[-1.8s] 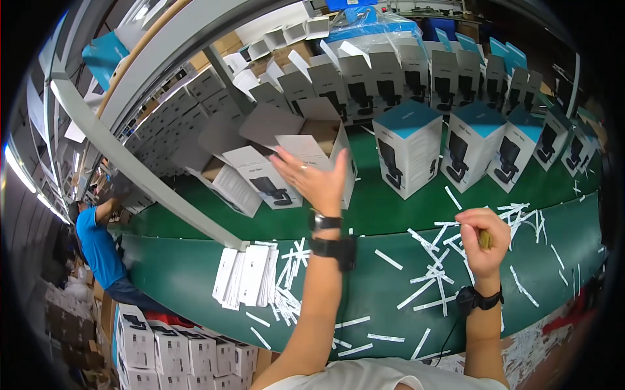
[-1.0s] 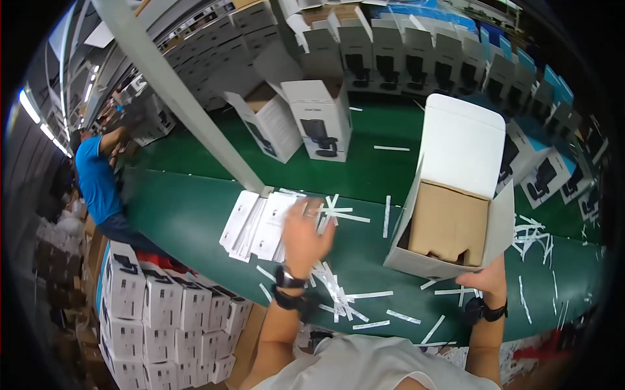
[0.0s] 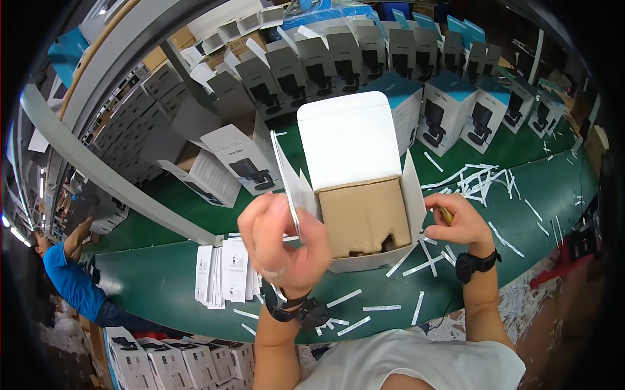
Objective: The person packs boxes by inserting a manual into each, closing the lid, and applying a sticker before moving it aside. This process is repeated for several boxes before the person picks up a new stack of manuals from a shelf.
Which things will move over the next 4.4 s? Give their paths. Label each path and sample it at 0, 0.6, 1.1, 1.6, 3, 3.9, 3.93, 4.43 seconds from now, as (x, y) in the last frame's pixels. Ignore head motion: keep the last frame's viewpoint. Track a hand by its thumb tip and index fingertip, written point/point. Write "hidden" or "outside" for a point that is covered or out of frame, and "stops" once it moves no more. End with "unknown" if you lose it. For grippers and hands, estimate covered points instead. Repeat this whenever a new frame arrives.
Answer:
white product box with blue lid: (359, 205) (352, 203) (343, 212) (354, 203) (350, 198) (338, 223) (339, 223) (361, 221)
small yellow tool: (445, 214) (428, 220) (412, 225) (416, 204) (443, 163) (350, 242) (350, 243) (467, 210)
left hand: (307, 217)/(269, 200) (334, 237)/(304, 210) (322, 251)/(307, 228) (373, 258)/(376, 232) (373, 269)/(376, 240) (353, 274)/(353, 259) (352, 276)/(352, 260) (339, 260)/(317, 241)
right hand: (427, 234)/(416, 208) (397, 262)/(389, 226) (385, 238)/(394, 179) (409, 209)/(410, 196) (428, 197)/(428, 154) (336, 254)/(342, 239) (336, 258)/(341, 242) (436, 216)/(447, 185)

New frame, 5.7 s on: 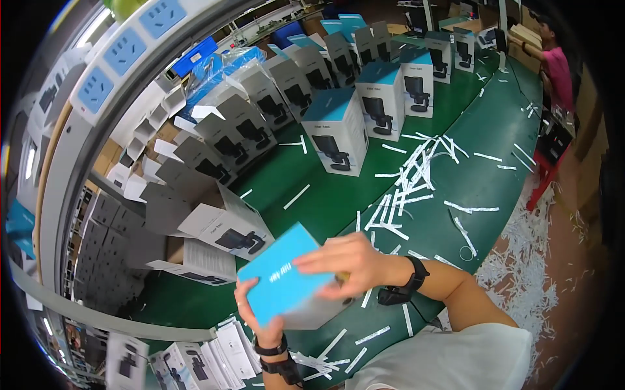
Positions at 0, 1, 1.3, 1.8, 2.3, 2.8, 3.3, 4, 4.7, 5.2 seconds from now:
white product box with blue lid: (293, 281) (299, 156) stops
white product box with blue lid: (227, 224) (283, 244) (320, 231) (335, 227) (320, 255) (305, 263) (312, 258) (303, 250) (316, 249) (323, 277)
white folded manual: hidden hidden hidden (237, 339) (191, 338) hidden hidden hidden hidden hidden
small yellow tool: (342, 278) (351, 225) hidden hidden hidden hidden (360, 231) hidden hidden (316, 270)
left hand: (284, 308)/(253, 272) (299, 304)/(237, 268) (310, 322)/(252, 282) (248, 339)/(241, 336) (183, 364)/(158, 365) (277, 322)/(238, 303) (344, 305)/(332, 284) (350, 303)/(335, 289) (344, 309)/(338, 285) (326, 336)/(320, 300)
right hand: (322, 284)/(307, 266) (338, 257)/(322, 193) (351, 271)/(322, 220) (361, 273)/(338, 220) (352, 303)/(328, 227) (385, 246)/(364, 234) (348, 241)/(344, 225) (281, 289)/(281, 274) (371, 228)/(363, 178) (298, 286)/(298, 285)

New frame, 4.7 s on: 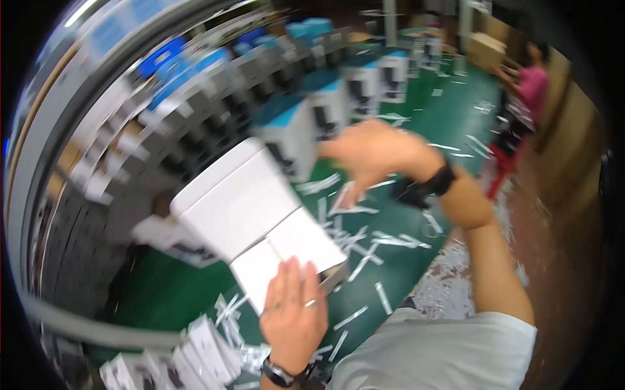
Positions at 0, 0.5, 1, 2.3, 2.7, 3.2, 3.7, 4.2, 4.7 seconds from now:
white product box with blue lid: (278, 244) (280, 277) (270, 280) (295, 264) (317, 265) (298, 287) (299, 272) (279, 164) (267, 168)
white product box with blue lid: (176, 234) (176, 234) (176, 234) (176, 234) (176, 234) (176, 234) (176, 234) (176, 234) (284, 230)
small yellow tool: hidden (285, 245) (277, 279) hidden hidden hidden hidden hidden hidden
left hand: (316, 292)/(307, 267) (304, 318)/(291, 282) (300, 307)/(289, 290) (306, 305)/(293, 307) (309, 317)/(297, 312) (313, 320)/(288, 324) (315, 313)/(267, 278) (218, 192)/(159, 199) (308, 299)/(239, 249)
right hand: (333, 206)/(322, 162) (269, 263)/(268, 265) (271, 293)/(272, 280) (367, 262)/(351, 247) (373, 257)/(366, 252) (340, 305)/(332, 297) (340, 289)/(303, 245) (297, 144)/(301, 124) (356, 177)/(354, 163)

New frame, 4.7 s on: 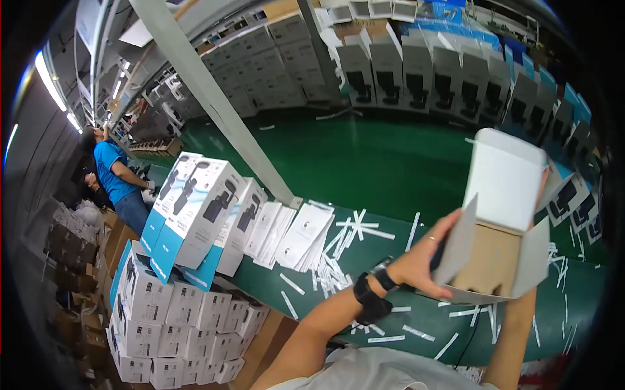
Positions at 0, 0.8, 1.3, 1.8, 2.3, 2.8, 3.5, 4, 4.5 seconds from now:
white product box with blue lid: (493, 239) (493, 326) (488, 309) (526, 314) (517, 255) (514, 259) (445, 257) (445, 242) (448, 248)
white folded manual: hidden hidden hidden hidden hidden (301, 226) (435, 248) hidden hidden
small yellow tool: hidden hidden hidden hidden hidden hidden hidden (484, 311) (506, 260)
left hand: (445, 297)/(454, 210) (365, 241)/(364, 223) (302, 233)/(300, 217) (323, 245)/(314, 227) (306, 227)/(305, 223) (305, 228)/(297, 230) (402, 274)/(388, 260) (445, 313)/(460, 273) (450, 308)/(460, 278)
right hand: (528, 260)/(538, 250) (530, 299)/(531, 293) (528, 282)/(527, 275) (541, 299)/(541, 292) (538, 300)/(541, 271) (504, 306)/(526, 271) (447, 317)/(483, 248) (470, 319)/(473, 282) (499, 255)/(504, 254)

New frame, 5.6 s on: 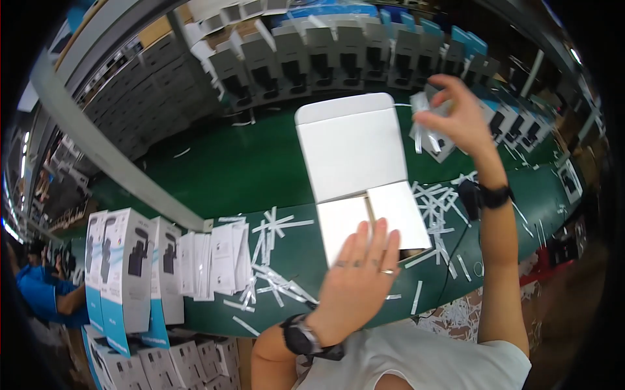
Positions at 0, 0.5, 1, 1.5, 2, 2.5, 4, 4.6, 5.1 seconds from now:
white product box with blue lid: (369, 210) (367, 233) (367, 229) (368, 229) (367, 229) (377, 227) (414, 138) (431, 131) (431, 131)
small yellow tool: hidden (389, 226) hidden hidden hidden (476, 183) hidden (472, 193) (465, 218)
left hand: (386, 270)/(393, 233) (369, 277)/(364, 253) (363, 274)/(360, 261) (365, 273)/(362, 261) (366, 274)/(363, 260) (363, 266)/(331, 244) (228, 240)/(217, 235) (247, 270)/(214, 265) (246, 267)/(207, 254)
right hand: (422, 109)/(425, 89) (374, 243)/(382, 229) (373, 250)/(396, 237) (374, 251)/(398, 239) (377, 257)/(396, 243) (448, 200)/(461, 169) (436, 135)/(444, 112) (461, 184)/(464, 171) (452, 211)/(451, 210)

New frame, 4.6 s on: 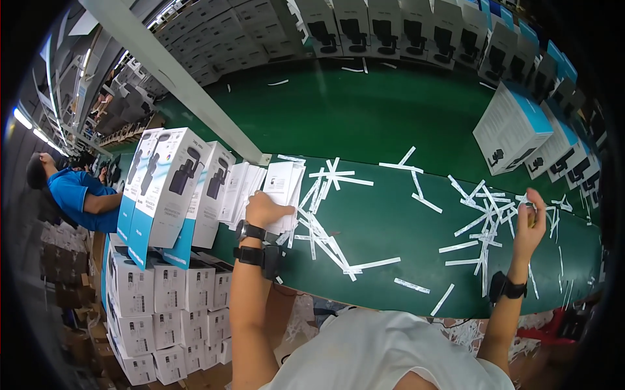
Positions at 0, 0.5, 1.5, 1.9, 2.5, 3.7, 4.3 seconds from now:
stack of white manuals: (282, 193) (283, 186) (280, 241) (273, 265) (348, 283) (446, 157) (378, 160)
small yellow tool: (531, 218) (516, 240) hidden hidden hidden hidden hidden
left hand: (292, 212)/(260, 198) (291, 208)/(256, 185) (282, 253)/(273, 236) (254, 301)/(244, 289) (263, 281)/(260, 272) (270, 269)/(270, 263) (260, 256)/(259, 248)
right hand: (526, 204)/(532, 192) (508, 228)/(507, 226) (284, 268)/(288, 240) (275, 266)/(283, 255) (356, 276)/(361, 261) (439, 175)/(447, 168) (386, 168)/(396, 160)

